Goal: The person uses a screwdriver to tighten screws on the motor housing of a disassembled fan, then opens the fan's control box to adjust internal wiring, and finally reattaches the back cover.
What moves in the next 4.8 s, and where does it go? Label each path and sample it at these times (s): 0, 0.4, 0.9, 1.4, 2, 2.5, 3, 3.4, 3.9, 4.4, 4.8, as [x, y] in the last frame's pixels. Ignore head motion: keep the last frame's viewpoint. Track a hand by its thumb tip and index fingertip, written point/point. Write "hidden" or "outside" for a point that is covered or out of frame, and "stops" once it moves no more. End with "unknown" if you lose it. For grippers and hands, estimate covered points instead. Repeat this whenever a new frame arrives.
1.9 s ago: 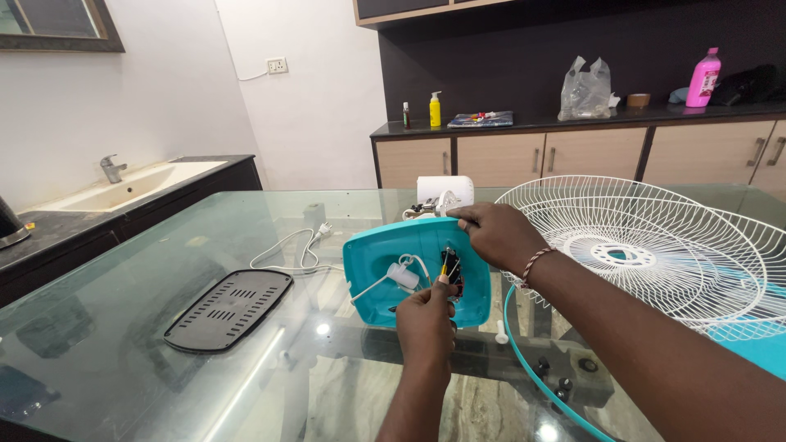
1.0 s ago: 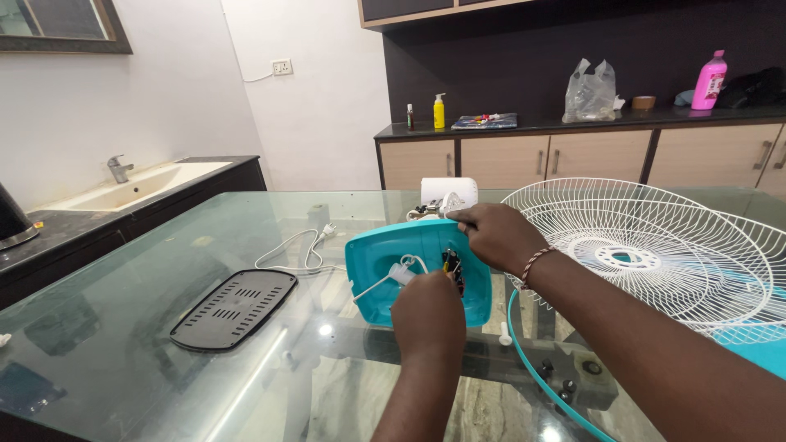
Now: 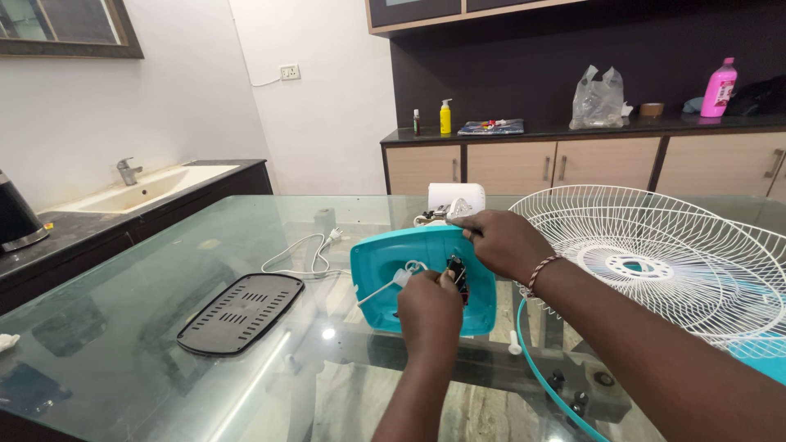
teal fan base with white motor: [424, 276] [421, 274] [422, 280] [410, 277] [401, 271] [401, 278] stops
black slotted cover plate: [242, 313] [242, 313] [242, 313] [242, 313] [242, 313] [242, 313] [242, 313] [242, 313] [242, 313] [248, 328] [263, 341]
yellow screwdriver: [446, 274] [398, 289] [343, 306] [339, 299] [347, 296] [387, 319] [433, 344] [466, 350] [446, 352] [448, 348] [449, 356]
left hand: [449, 272]/[448, 286] [449, 288]/[447, 286] [361, 295]/[350, 304] [352, 290]/[345, 290] [354, 285]/[358, 283] [355, 308]/[360, 297] [399, 315]/[407, 328] [384, 324]/[387, 335] [275, 354]/[249, 329] [273, 359]/[261, 358] [276, 364]/[263, 362]
right hand: [469, 234]/[455, 224] [469, 233]/[454, 224] [470, 232]/[457, 224] [467, 238]/[460, 230] [474, 240]/[472, 218] [409, 359]/[406, 330] [442, 359]/[439, 342] [474, 365]/[477, 346] [451, 366]/[448, 346] stops

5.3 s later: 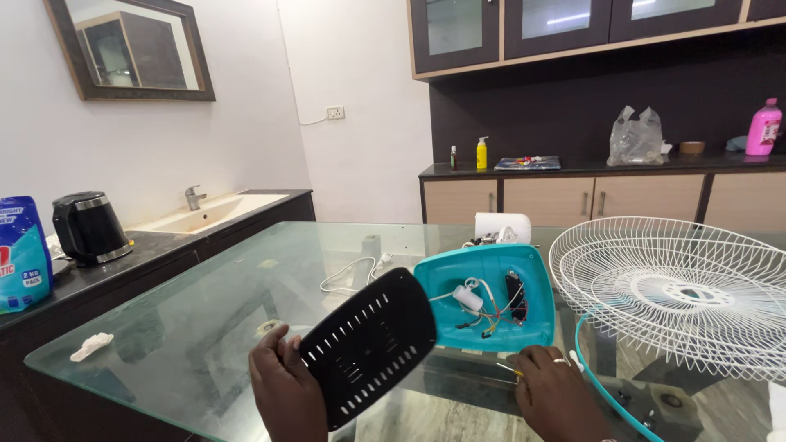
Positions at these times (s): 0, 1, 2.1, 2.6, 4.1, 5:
teal fan base with white motor: [485, 297] [485, 297] [497, 287] [501, 285] stops
black slotted cover plate: [362, 349] [472, 330] [496, 310] [507, 307] stops
left hand: [298, 337]/[284, 331] [391, 299]/[379, 297] [436, 322]/[423, 300] [445, 322]/[428, 295] [447, 300]/[430, 278] [445, 308]/[433, 288]
right hand: [519, 383]/[512, 359] [536, 352]/[549, 331] [557, 335]/[578, 325] [572, 326]/[590, 316] [579, 330]/[596, 318] [580, 329]/[591, 313]

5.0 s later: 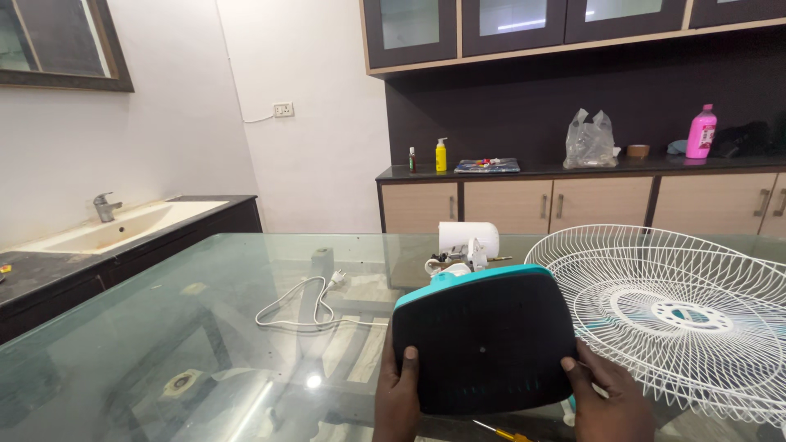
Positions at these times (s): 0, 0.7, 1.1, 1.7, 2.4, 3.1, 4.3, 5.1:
teal fan base with white motor: [481, 328] [465, 326] [452, 319] [451, 331] [450, 329] [450, 332] [464, 335] [473, 339]
black slotted cover plate: [483, 344] [467, 340] [453, 332] [452, 345] [450, 342] [451, 343] [465, 348] [474, 353]
left hand: [412, 347]/[397, 320] [392, 342]/[391, 323] [380, 339]/[381, 320] [378, 341]/[378, 325] [379, 340]/[379, 325] [377, 339]/[389, 335] [373, 338]/[393, 333] [379, 326]/[394, 322]
right hand: [565, 364]/[576, 342] [558, 337]/[564, 331] [532, 309]/[532, 285] [527, 319]/[530, 302] [508, 279]/[506, 284] [525, 362]/[531, 330] [541, 369]/[545, 339] [547, 367]/[557, 339]

